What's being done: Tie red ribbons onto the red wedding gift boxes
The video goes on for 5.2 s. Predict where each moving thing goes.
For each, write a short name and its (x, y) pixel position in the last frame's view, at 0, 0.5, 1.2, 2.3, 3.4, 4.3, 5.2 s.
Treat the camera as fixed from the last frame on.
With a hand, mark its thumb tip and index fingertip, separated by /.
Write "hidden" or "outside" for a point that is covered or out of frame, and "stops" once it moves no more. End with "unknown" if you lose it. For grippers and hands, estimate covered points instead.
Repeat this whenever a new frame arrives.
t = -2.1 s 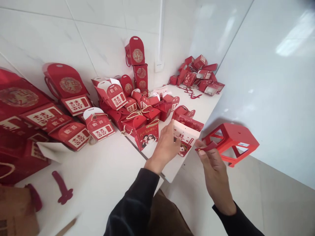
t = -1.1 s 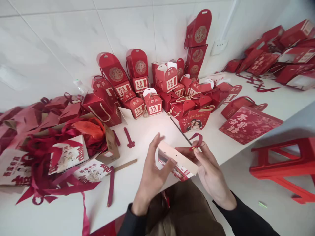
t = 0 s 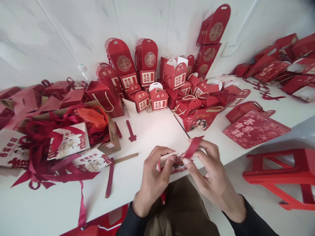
red gift box with cartoon couple: (176, 164) (178, 162) (178, 161) (175, 162) (182, 163) (179, 163) (178, 172)
red handle strap with gold stud: (193, 146) (185, 143) (183, 150) (190, 154) (190, 156) (187, 155) (196, 171)
left hand: (174, 157)/(176, 156) (175, 159)/(176, 157) (182, 166)/(185, 164) (185, 169)/(186, 165) (184, 170)/(182, 166) (185, 170)/(186, 163) (186, 185)/(186, 183)
right hand: (187, 159)/(184, 156) (185, 155)/(185, 150) (187, 160)/(184, 157) (191, 167)/(190, 165) (193, 144)/(195, 144) (189, 166)/(186, 166) (191, 184)/(191, 185)

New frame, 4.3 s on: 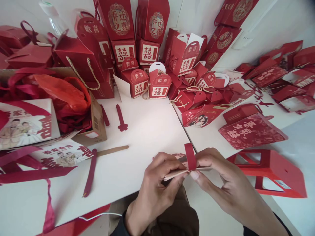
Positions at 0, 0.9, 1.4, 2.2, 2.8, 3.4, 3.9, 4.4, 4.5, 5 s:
red gift box with cartoon couple: (180, 165) (177, 175) (179, 176) (173, 181) (182, 180) (176, 181) (176, 178) (176, 176) (177, 174) (179, 178)
red handle strap with gold stud: (190, 157) (200, 177) (201, 178) (198, 181) (199, 176) (214, 193) (223, 199) (215, 207) (211, 206) (198, 183)
left hand: (186, 174)/(189, 167) (185, 191)/(188, 192) (186, 195)/(189, 194) (190, 201)/(194, 200) (190, 197)/(196, 196) (192, 214)/(204, 212) (199, 222)/(209, 220) (204, 220)/(209, 215) (203, 220)/(210, 216) (186, 202)/(198, 202)
right hand: (192, 170)/(188, 170) (192, 191)/(192, 192) (194, 197)/(198, 198) (197, 193)/(192, 190) (194, 194)/(195, 193) (202, 213)/(207, 211) (209, 221)/(211, 223) (206, 225)/(217, 227) (206, 220)/(214, 226) (199, 168)/(199, 150)

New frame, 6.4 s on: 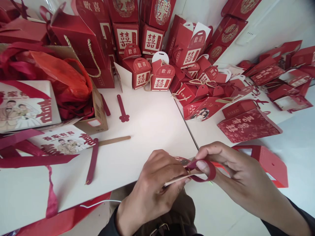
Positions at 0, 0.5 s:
left hand: (188, 180)/(192, 175) (186, 178)/(187, 167)
right hand: (195, 168)/(197, 162) (196, 173)/(193, 168)

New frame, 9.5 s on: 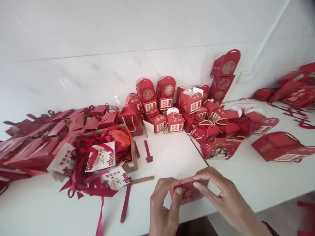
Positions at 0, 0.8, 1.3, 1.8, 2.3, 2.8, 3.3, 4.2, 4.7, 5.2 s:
red handle strap with gold stud: (126, 200) (126, 200) (137, 195) (136, 199) (138, 195) (143, 178) (141, 175) (132, 173) (135, 189) hidden
left hand: (179, 187)/(183, 184) (136, 198)/(142, 192) (132, 206)/(141, 191) (131, 208)/(133, 201) (129, 205)/(133, 208) (138, 186)/(138, 188) (137, 185)/(138, 188) (140, 175)/(141, 172) (139, 184)/(143, 183) (142, 210)/(149, 205)

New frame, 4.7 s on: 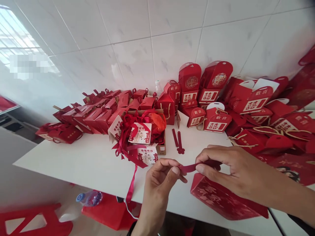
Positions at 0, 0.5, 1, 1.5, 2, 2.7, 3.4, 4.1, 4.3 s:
red handle strap with gold stud: (192, 168) (164, 221) (187, 216) outside outside (188, 211) (191, 204) (193, 215) (193, 210)
left hand: (177, 166)/(178, 165) (189, 189)/(190, 187) (208, 209)/(203, 208) (216, 233)/(211, 234) (216, 234)/(216, 235) (209, 219)/(209, 225) (207, 221)/(208, 230) (207, 235)/(208, 231) (210, 224)/(209, 234)
right hand: (194, 166)/(196, 172) (209, 224)/(196, 195) (215, 220)/(215, 222) outside outside (211, 220)/(218, 233) (209, 228)/outside (214, 234)/outside (211, 225)/outside

